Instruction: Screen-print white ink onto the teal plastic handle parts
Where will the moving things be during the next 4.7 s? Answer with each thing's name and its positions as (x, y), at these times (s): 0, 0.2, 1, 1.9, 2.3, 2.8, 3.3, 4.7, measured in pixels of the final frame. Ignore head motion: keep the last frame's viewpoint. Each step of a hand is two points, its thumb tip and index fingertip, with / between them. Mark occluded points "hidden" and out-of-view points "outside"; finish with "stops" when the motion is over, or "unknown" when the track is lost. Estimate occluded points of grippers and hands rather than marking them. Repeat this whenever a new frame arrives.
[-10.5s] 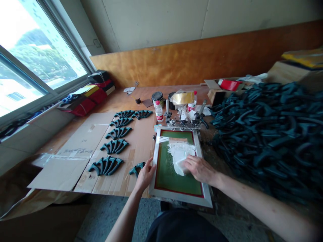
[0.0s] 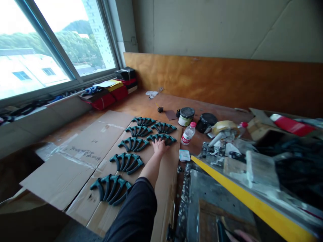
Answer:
screen printing frame with yellow edge: (262, 188) (262, 188) (226, 241) (218, 231) (250, 235) (243, 165) (243, 165) (208, 220)
clear squeegee: (261, 171) (261, 171) (261, 171) outside (247, 184) hidden hidden outside
teal plastic handle: (171, 140) (173, 141) (198, 168) stops
teal plastic handle: (166, 139) (168, 139) (188, 163) stops
teal plastic handle: (161, 138) (163, 138) (180, 159) stops
teal plastic handle: (156, 138) (158, 138) (171, 155) stops
teal plastic handle: (151, 139) (153, 139) (163, 151) stops
teal plastic handle: (234, 241) (231, 237) hidden hidden hidden outside (164, 205) (176, 223)
left hand: (170, 146)/(166, 142) (173, 147)/(169, 139) (197, 239)/(181, 207) (187, 227)/(179, 207) (203, 218)/(203, 209) outside (165, 215)/(163, 213) (186, 224)/(177, 203)

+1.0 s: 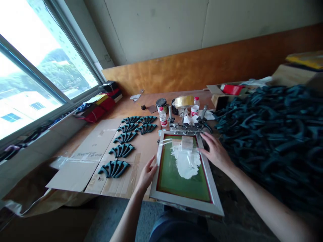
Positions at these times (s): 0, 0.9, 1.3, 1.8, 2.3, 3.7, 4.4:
screen printing frame with yellow edge: (184, 167) (185, 168) (188, 154) (186, 121) (186, 121) (185, 169) hidden
clear squeegee: (187, 143) (190, 173) (187, 130) hidden hidden (189, 163) (186, 132)
teal plastic handle: hidden hidden hidden (178, 168) (148, 164) stops
left hand: (158, 163)/(155, 158) (159, 166)/(158, 162) (147, 143)/(155, 145) (177, 167)/(184, 174) (150, 170)/(151, 171) (159, 166)/(157, 161) unknown
right hand: (201, 146)/(202, 136) (194, 173)/(189, 174) (205, 132)/(205, 129) (183, 170)/(185, 172) (249, 146)/(242, 145) (195, 170)/(193, 174) (201, 132)/(202, 128)

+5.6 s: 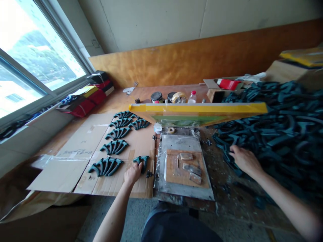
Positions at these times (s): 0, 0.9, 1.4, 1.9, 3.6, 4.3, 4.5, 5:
screen printing frame with yellow edge: (191, 114) (184, 155) (180, 164) (180, 164) (192, 115) (182, 164) (180, 164) (179, 164)
clear squeegee: (183, 128) (183, 128) (181, 156) (185, 168) hidden (183, 133) (182, 142) (182, 161)
teal plastic handle: (233, 155) hidden hidden hidden (132, 165) (131, 167) stops
left hand: (141, 165)/(138, 169) (142, 147)/(151, 148) (154, 165)/(153, 160) (154, 165)/(153, 160) (142, 162)/(137, 167) (147, 156)/(151, 153) (155, 167)/(150, 158) (154, 167)/(152, 160)

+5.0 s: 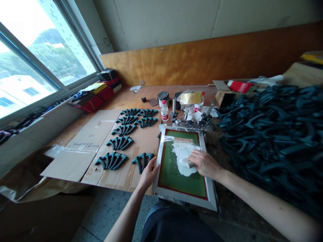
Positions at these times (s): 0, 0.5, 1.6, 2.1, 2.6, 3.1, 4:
screen printing frame with yellow edge: (183, 165) (186, 166) (201, 116) (201, 116) (191, 152) (183, 165) (190, 154)
clear squeegee: (188, 161) (190, 136) hidden hidden (192, 125) (186, 158) (192, 128)
teal plastic handle: hidden hidden (236, 164) (200, 161) hidden hidden hidden
left hand: (159, 165)/(156, 158) (155, 156)/(155, 151) (135, 165)/(137, 172) unknown
right hand: (195, 166)/(191, 170) (193, 133)/(194, 123) (242, 161)/(235, 162) (205, 165)/(200, 159) (208, 158)/(204, 154) (192, 159)/(189, 161) (207, 130)/(209, 127)

